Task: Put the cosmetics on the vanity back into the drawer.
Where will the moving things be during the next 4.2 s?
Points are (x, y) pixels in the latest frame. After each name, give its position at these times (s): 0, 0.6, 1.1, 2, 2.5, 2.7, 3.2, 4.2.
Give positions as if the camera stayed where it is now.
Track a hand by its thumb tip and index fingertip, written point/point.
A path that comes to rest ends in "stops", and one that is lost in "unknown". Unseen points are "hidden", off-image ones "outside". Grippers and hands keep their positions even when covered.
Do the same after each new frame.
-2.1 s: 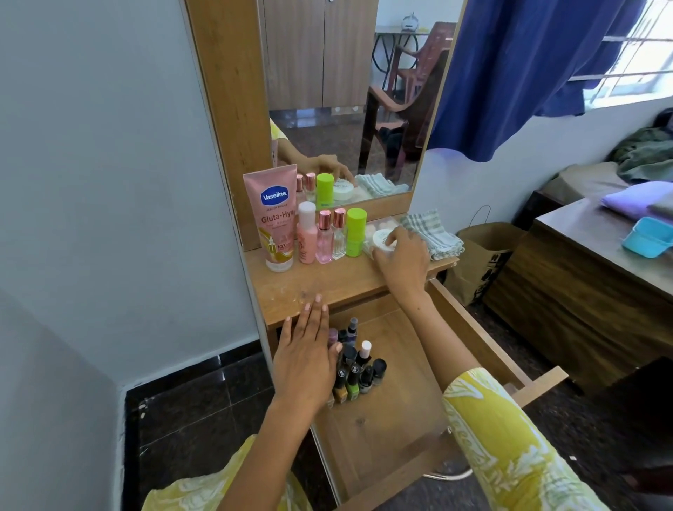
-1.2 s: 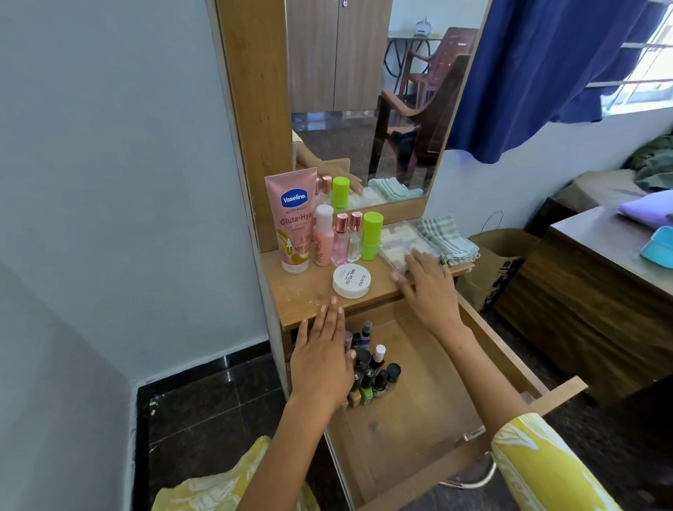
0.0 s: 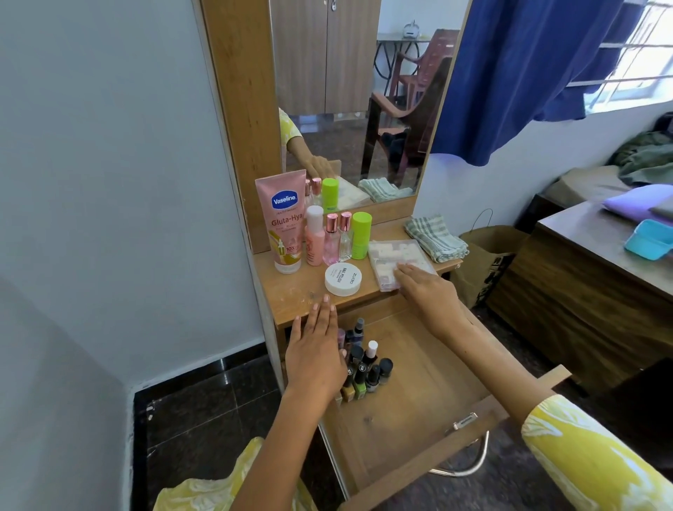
round white cream jar: (343, 278) (343, 278) (343, 278) (349, 285) (416, 325) (451, 369) hidden hidden
flat clear plastic case: (400, 262) (416, 327) (417, 330) (424, 329) stops
left hand: (340, 338)/(330, 293) (340, 337)/(330, 294) (339, 336)/(330, 293) (336, 335)/(329, 293) (337, 338)/(329, 294) (339, 339)/(329, 294) (336, 337)/(324, 294) (315, 342)/(304, 301)
right hand: (406, 288)/(397, 266) (443, 344)/(435, 325) (434, 345)/(411, 330) (345, 298)/(361, 287) (398, 333)/(421, 317) (447, 376)/(453, 358) (399, 351)/(404, 336) (362, 245)/(376, 234)

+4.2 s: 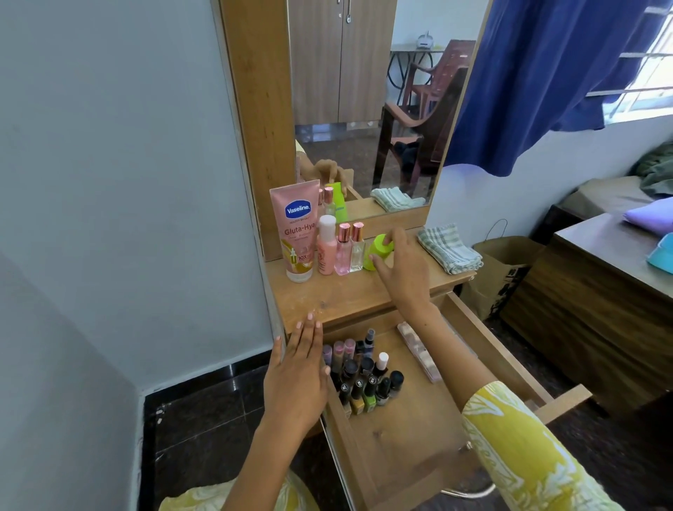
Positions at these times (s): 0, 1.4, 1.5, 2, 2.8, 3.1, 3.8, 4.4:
lime green bottle: (379, 252) (364, 424) stops
clear perfume bottle with rose cap: (356, 249) (356, 249) (356, 249) (361, 250) (372, 278) (373, 293) (384, 418) (385, 420)
left hand: (325, 353)/(315, 310) (348, 417)/(335, 366) stops
right hand: (373, 255)/(388, 245) (372, 326)/(376, 320) (364, 299)/(364, 283) (359, 251)/(361, 237) (362, 268)/(366, 244) (367, 297)/(365, 257) (388, 424)/(377, 394) (382, 342)/(380, 327)

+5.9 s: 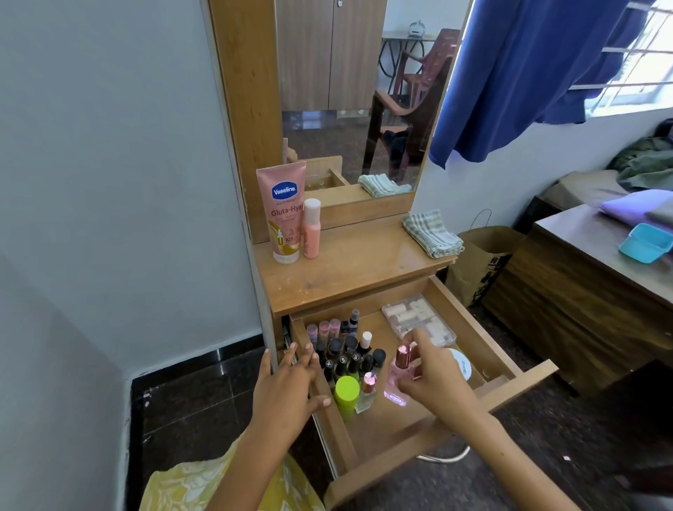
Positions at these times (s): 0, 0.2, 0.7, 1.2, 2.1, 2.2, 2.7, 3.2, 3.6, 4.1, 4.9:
pink perfume bottle with rose cap: (399, 376) (388, 379) (389, 386) (383, 387) stops
pink bottle with white cap: (311, 229) (311, 229) (311, 229) (311, 229) (311, 229) (311, 229) (311, 229) (343, 255) (414, 344) (392, 343) (390, 338)
left hand: (331, 388)/(319, 342) (332, 388)/(320, 342) (331, 388)/(319, 342) (330, 387)/(320, 343) (331, 390)/(320, 344) (331, 389)/(319, 344) (331, 388)/(320, 340) (332, 387)/(319, 340) (332, 387)/(320, 341) (331, 388)/(320, 341) (326, 364)/(322, 321)
right hand: (403, 383)/(403, 356) (395, 386)/(396, 362) (395, 402)/(384, 363) (384, 404)/(387, 373) (410, 382)/(385, 353) (419, 364)/(390, 341) (320, 246)/(327, 197) (344, 245)/(356, 235) (400, 319)/(405, 311) (391, 334)/(384, 328) (396, 324)/(385, 311)

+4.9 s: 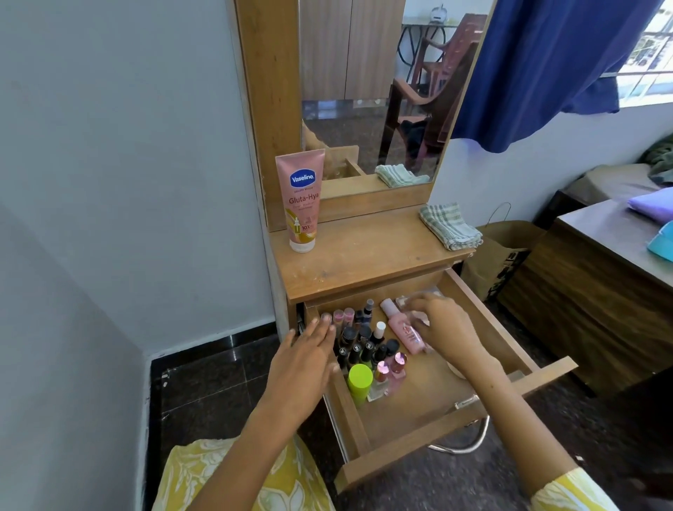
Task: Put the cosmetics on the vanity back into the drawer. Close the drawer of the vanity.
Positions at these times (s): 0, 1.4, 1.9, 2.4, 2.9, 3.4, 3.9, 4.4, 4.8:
pink Vaseline lotion tube: (302, 200) (404, 292) (443, 329) (423, 389) (401, 412) (404, 408) (409, 401) stops
left hand: (340, 352)/(337, 309) (390, 266)/(389, 252) (360, 338)/(354, 305) (349, 395)/(336, 336) (350, 395)/(335, 337) (350, 395)/(335, 337) (348, 396)/(336, 338) (453, 501)/(461, 461) (420, 504)/(418, 449)
right hand: (410, 315)/(400, 302) (411, 299)/(417, 276) (455, 324)/(452, 311) (438, 375)/(420, 364) (417, 396)/(399, 389) (421, 384)/(410, 383) (429, 355)/(424, 350) (507, 486)/(503, 460) (439, 483)/(453, 430)

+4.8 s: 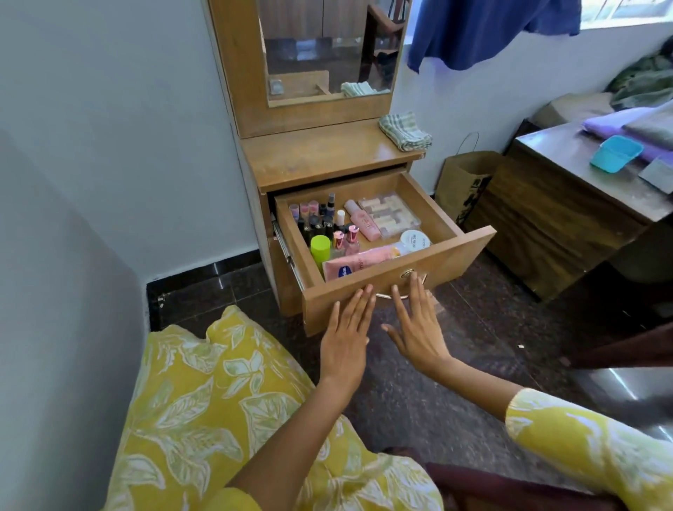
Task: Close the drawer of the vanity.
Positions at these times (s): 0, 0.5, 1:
wooden vanity drawer: (372, 243) (358, 218) (345, 198)
left hand: (368, 333)/(365, 289) (348, 288)/(342, 249) (325, 234)/(314, 199)
right hand: (384, 320)/(397, 285) (364, 283)/(374, 252) (334, 235)/(347, 207)

